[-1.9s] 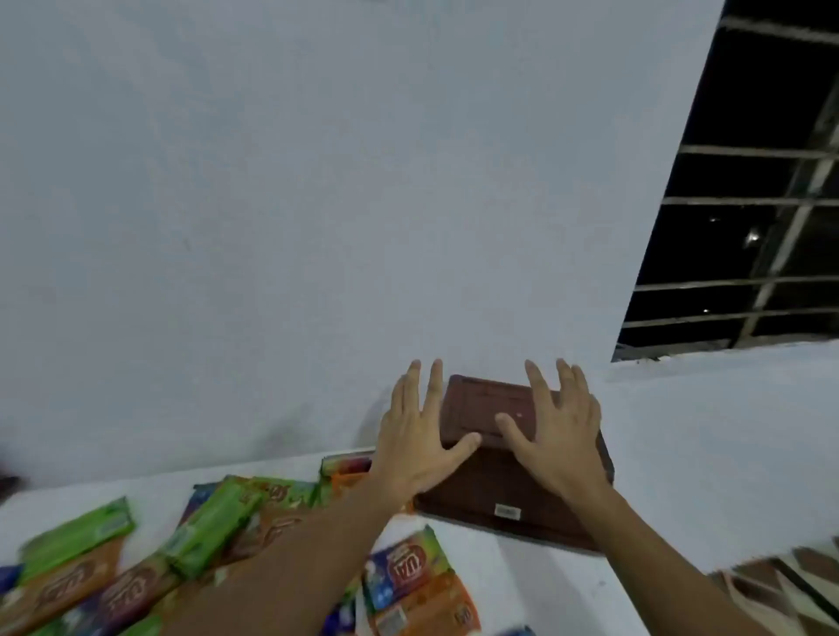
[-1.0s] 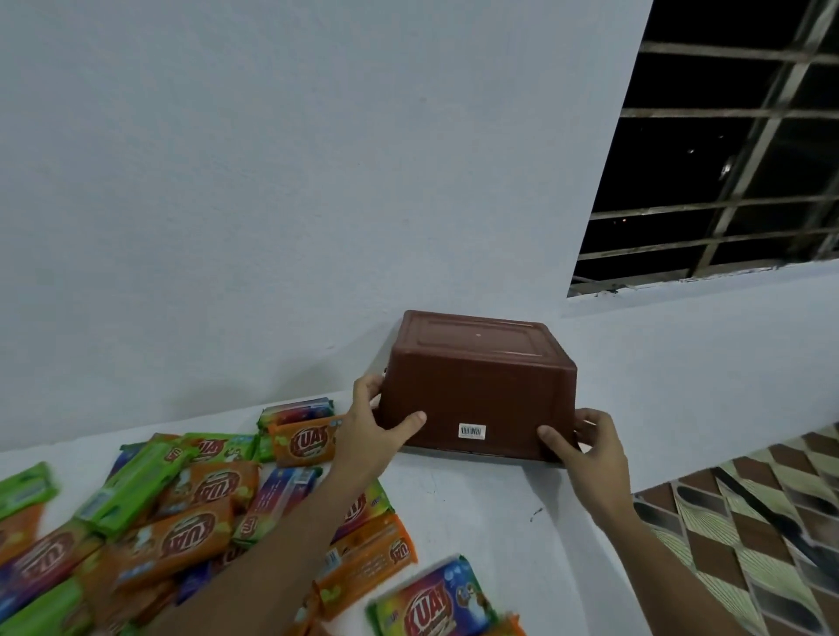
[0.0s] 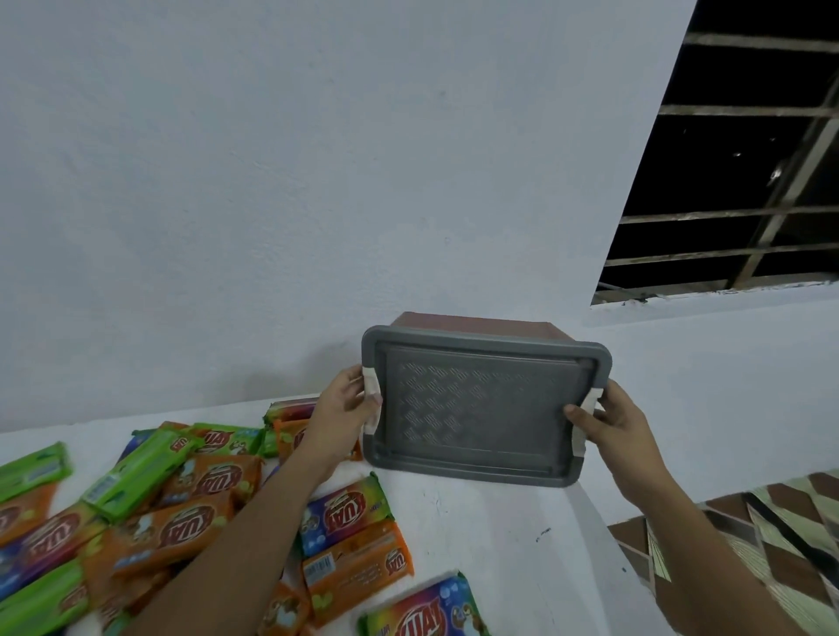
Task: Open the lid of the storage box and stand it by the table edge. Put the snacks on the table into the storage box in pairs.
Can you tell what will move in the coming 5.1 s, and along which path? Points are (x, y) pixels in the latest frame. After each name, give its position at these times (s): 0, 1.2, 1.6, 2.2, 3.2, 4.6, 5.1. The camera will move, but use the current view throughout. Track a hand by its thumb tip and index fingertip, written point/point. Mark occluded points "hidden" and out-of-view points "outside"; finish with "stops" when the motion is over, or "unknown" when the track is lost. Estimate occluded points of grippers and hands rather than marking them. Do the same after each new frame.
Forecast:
brown storage box: (478, 330) (482, 480) (484, 481) (472, 434) stops
gray plastic lid: (480, 407) (482, 408) (486, 406) (443, 333) (158, 352) stops
green snack packet: (142, 473) (142, 473) (142, 473) (142, 473) (142, 473) (127, 453) (357, 365)
orange snack packet: (296, 439) (296, 439) (296, 439) (296, 439) (296, 439) (250, 404) (470, 370)
left hand: (378, 395)/(375, 369) (360, 386)/(368, 374) (366, 380)/(381, 385) (288, 338)/(284, 307) (37, 378)/(40, 352) (124, 461)/(110, 433) (348, 347)/(348, 335)
right hand: (568, 403)/(572, 375) (597, 391)/(611, 422) (608, 397)/(591, 396) (564, 316)/(564, 317) (238, 338)/(243, 337) (250, 404)/(262, 392) (473, 365)/(481, 357)

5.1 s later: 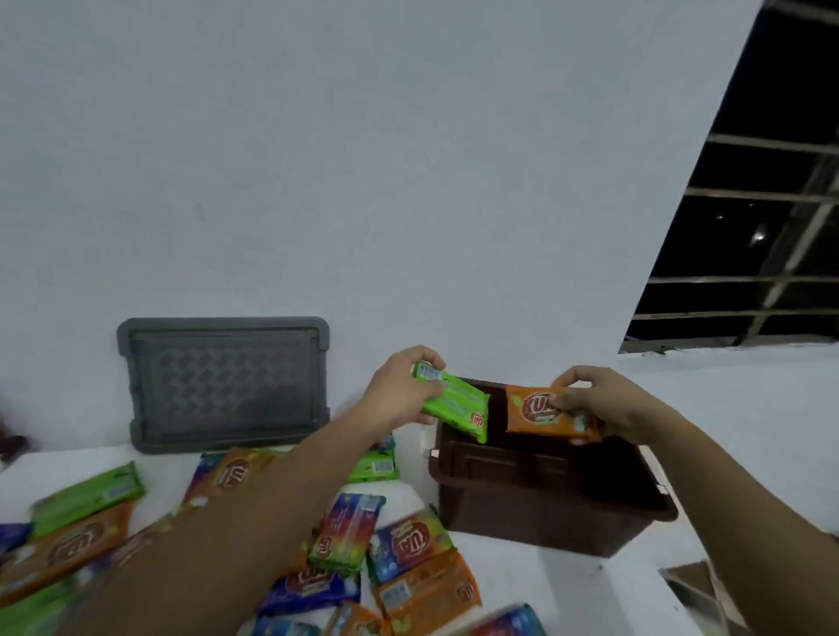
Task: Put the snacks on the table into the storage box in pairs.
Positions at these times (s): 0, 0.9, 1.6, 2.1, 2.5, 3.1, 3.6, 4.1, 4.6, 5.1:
green snack packet: (452, 400) (503, 455) (499, 460) (499, 460) (499, 460) (499, 460) (499, 460) hidden hidden hidden
orange snack packet: (545, 410) (549, 464) (563, 469) (563, 469) (563, 469) (563, 469) (563, 469) hidden hidden hidden
rainbow snack packet: (505, 624) (505, 624) (505, 624) outside outside (539, 600) (511, 414) (508, 453) stops
orange snack packet: hidden hidden outside outside outside outside (578, 424) (550, 458) stops
left hand: (443, 384)/(445, 374) (502, 461)/(492, 432) (571, 454)/(565, 432) outside outside/(543, 632) outside/(554, 596) (519, 445)/(520, 416) (504, 467)/(514, 443) (505, 468)/(513, 442) (516, 471)/(520, 436)
right hand: (549, 405)/(555, 399) (547, 474)/(552, 445) (566, 456)/(579, 442) outside outside outside/(647, 633) (580, 444)/(572, 422) (560, 474)/(542, 449) (555, 471)/(538, 443) (557, 478)/(543, 443)

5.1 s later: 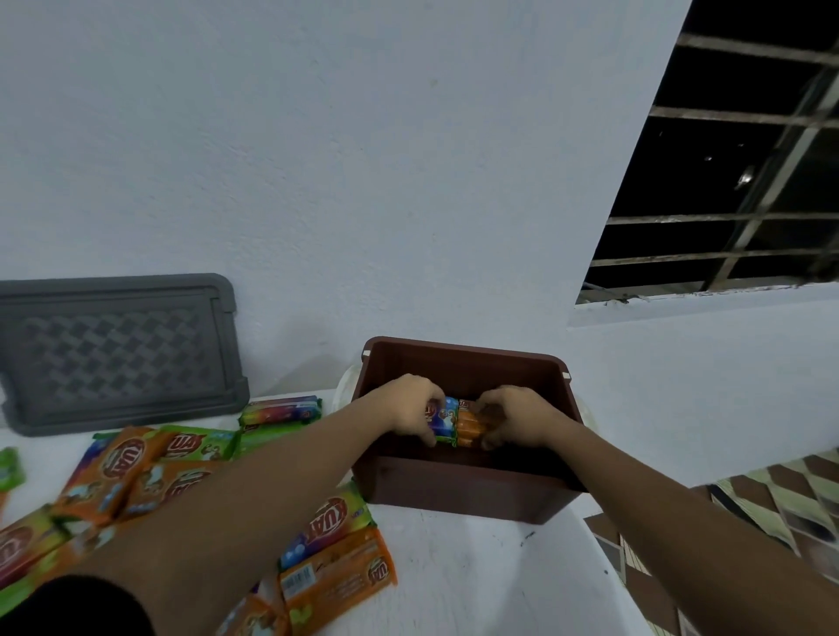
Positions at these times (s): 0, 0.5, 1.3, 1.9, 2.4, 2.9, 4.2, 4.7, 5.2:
rainbow snack packet: (437, 418) (415, 419) (415, 419) (415, 419) hidden hidden hidden hidden hidden
orange snack packet: (478, 424) (471, 443) (471, 443) (471, 443) (471, 443) hidden hidden hidden hidden
rainbow snack packet: (326, 522) (326, 522) (340, 547) (372, 583) (414, 406) (435, 413) (424, 417) (414, 416) (414, 416)
orange snack packet: (337, 577) (337, 577) (407, 620) (482, 588) (508, 415) (485, 420) (487, 421) stops
left hand: (436, 439)/(447, 399) (353, 486)/(344, 476) (356, 569)/(352, 523) outside/(384, 555) (410, 437)/(421, 395) (422, 428)/(445, 398) (429, 431)/(429, 394) outside/(343, 614) outside
right hand: (482, 443)/(472, 405) (437, 470)/(441, 453) outside/(417, 623) outside/(457, 583) (514, 447)/(493, 400) (489, 430)/(469, 394) (479, 433)/(478, 397) outside/(359, 635) outside

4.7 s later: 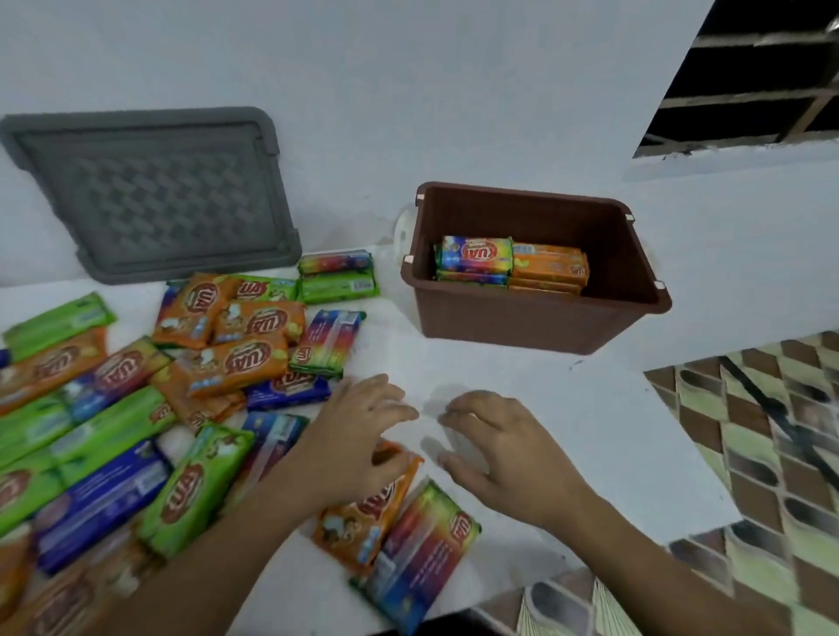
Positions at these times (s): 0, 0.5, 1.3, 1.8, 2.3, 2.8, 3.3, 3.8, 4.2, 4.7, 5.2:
orange snack packet: (368, 505) (363, 509) (442, 304) (498, 219) (491, 234) (491, 239) (490, 240) (470, 241) stops
rainbow snack packet: (419, 555) (397, 569) (578, 309) (587, 206) (555, 235) (545, 243) (554, 244) (552, 253) stops
green snack packet: (197, 488) (197, 488) (197, 488) (197, 488) (197, 488) (197, 488) (197, 488) (197, 488) (196, 491) (195, 494) (178, 480)
orange snack packet: (330, 444) (330, 444) (330, 444) (330, 444) (330, 444) (330, 444) (330, 444) (330, 444) (330, 444) (306, 465) (345, 417)
left hand: (415, 452)/(422, 410) (404, 463)/(402, 443) (424, 269)/(441, 239) (481, 194)/(487, 191) (497, 245)/(476, 216) (499, 242)/(475, 223) (500, 239)/(479, 219) (384, 313)/(387, 312) (258, 408)/(244, 392) (241, 450)/(229, 418) (210, 428)/(214, 400)
right hand: (439, 449)/(440, 421) (415, 522)/(426, 488) (597, 275)/(582, 278) (582, 220)/(589, 195) (550, 248)/(566, 223) (548, 240)/(566, 229) (560, 256)/(570, 244) (517, 281)/(514, 258) (353, 369)/(353, 357) (321, 427)/(339, 411) (363, 380)/(348, 357)

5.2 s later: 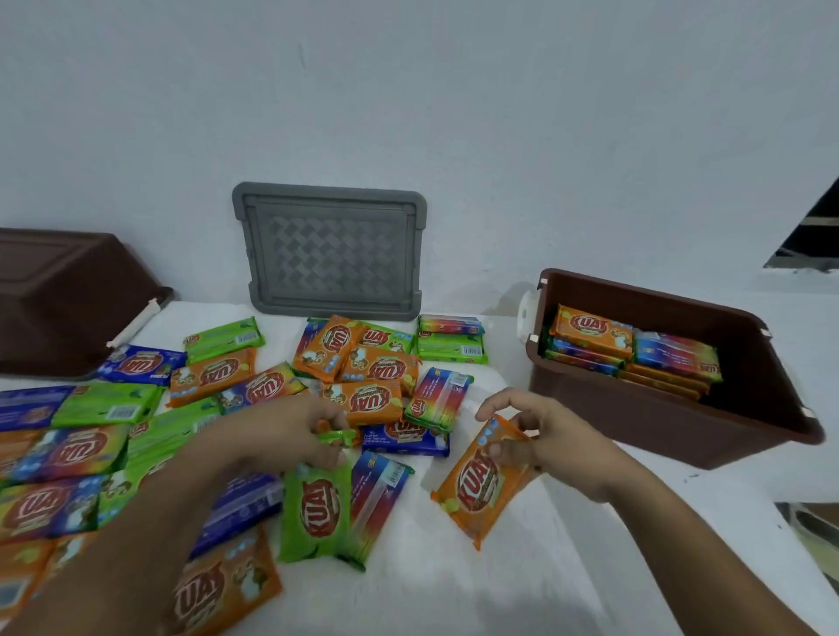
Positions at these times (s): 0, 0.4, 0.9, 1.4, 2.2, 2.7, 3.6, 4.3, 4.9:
green snack packet: (319, 498) (476, 357) (611, 313) (613, 313) (608, 320) (608, 321) (596, 319) stops
orange snack packet: (484, 479) (599, 354) (674, 331) (666, 340) (666, 340) (675, 338) (682, 341) stops
orange snack packet: (363, 400) (363, 400) (363, 400) (363, 400) (363, 400) (363, 400) (368, 398) (370, 407) (531, 300)
rainbow snack packet: (438, 397) (438, 397) hidden hidden hidden hidden (436, 396) (451, 412) (621, 312)
left hand: (351, 458)/(353, 432) (463, 321)/(471, 314) (594, 280)/(604, 288) (619, 322)/(606, 294) (614, 317)/(603, 303) (616, 327)/(597, 292) (375, 395)/(357, 373) (386, 424)/(389, 391) (539, 329)/(545, 294)
right hand: (489, 445)/(479, 420) (636, 338)/(616, 331) (695, 320)/(699, 317) (685, 333)/(690, 324) (681, 338)/(700, 319) (693, 349)/(702, 326) (457, 387)/(443, 373) (449, 439)/(445, 394) (624, 347)/(617, 305)

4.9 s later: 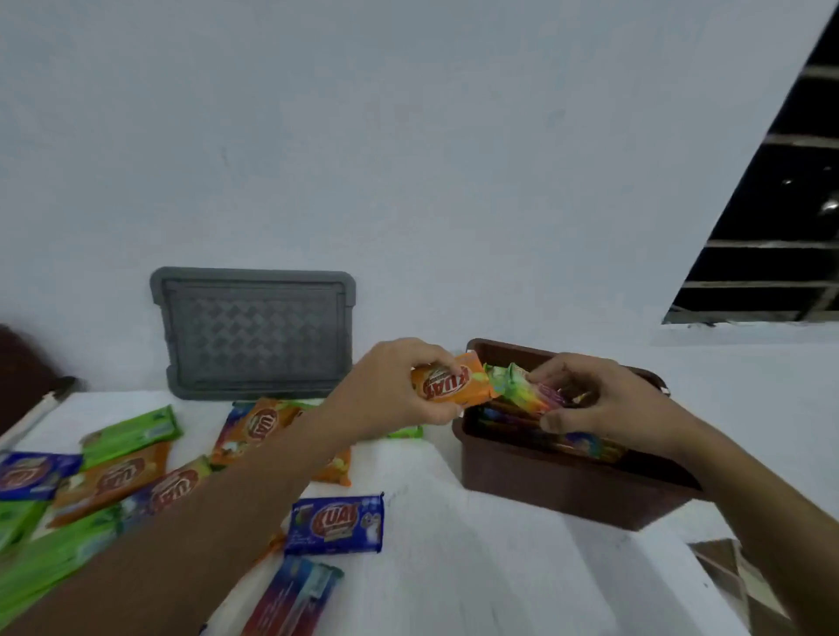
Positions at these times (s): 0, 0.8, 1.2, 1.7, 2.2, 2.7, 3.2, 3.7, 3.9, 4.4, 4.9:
orange snack packet: (451, 382) (540, 449) (535, 457) (534, 455) (547, 446) hidden hidden hidden hidden hidden hidden
rainbow snack packet: (531, 391) (578, 458) (570, 464) (568, 459) (597, 455) hidden hidden hidden hidden hidden hidden
rainbow snack packet: (294, 599) hidden hidden hidden hidden (309, 617) (305, 597) (389, 463) (472, 397) (538, 442) (536, 449)
blue snack packet: (334, 523) (334, 523) (334, 523) (334, 523) (334, 523) (334, 523) (354, 526) (499, 476) (575, 418) (593, 454) (590, 463)
left hand: (459, 411)/(464, 376) (535, 440)/(556, 439) (534, 439)/(545, 443) (531, 439)/(524, 436) (545, 418)/(545, 413) (353, 563)/(327, 544) (323, 621)/(305, 565) (405, 490)/(391, 452) (484, 429)/(478, 389) (537, 439)/(552, 434) (533, 439)/(552, 439)
right hand: (538, 424)/(529, 383) (579, 448)/(553, 440) (581, 449)/(557, 441) (575, 447)/(550, 439) (579, 424)/(579, 433) (404, 487)/(392, 473) (354, 563)/(345, 520) (492, 488)/(470, 453) (572, 433)/(555, 394) (604, 460)/(565, 439) (590, 452)/(556, 437)

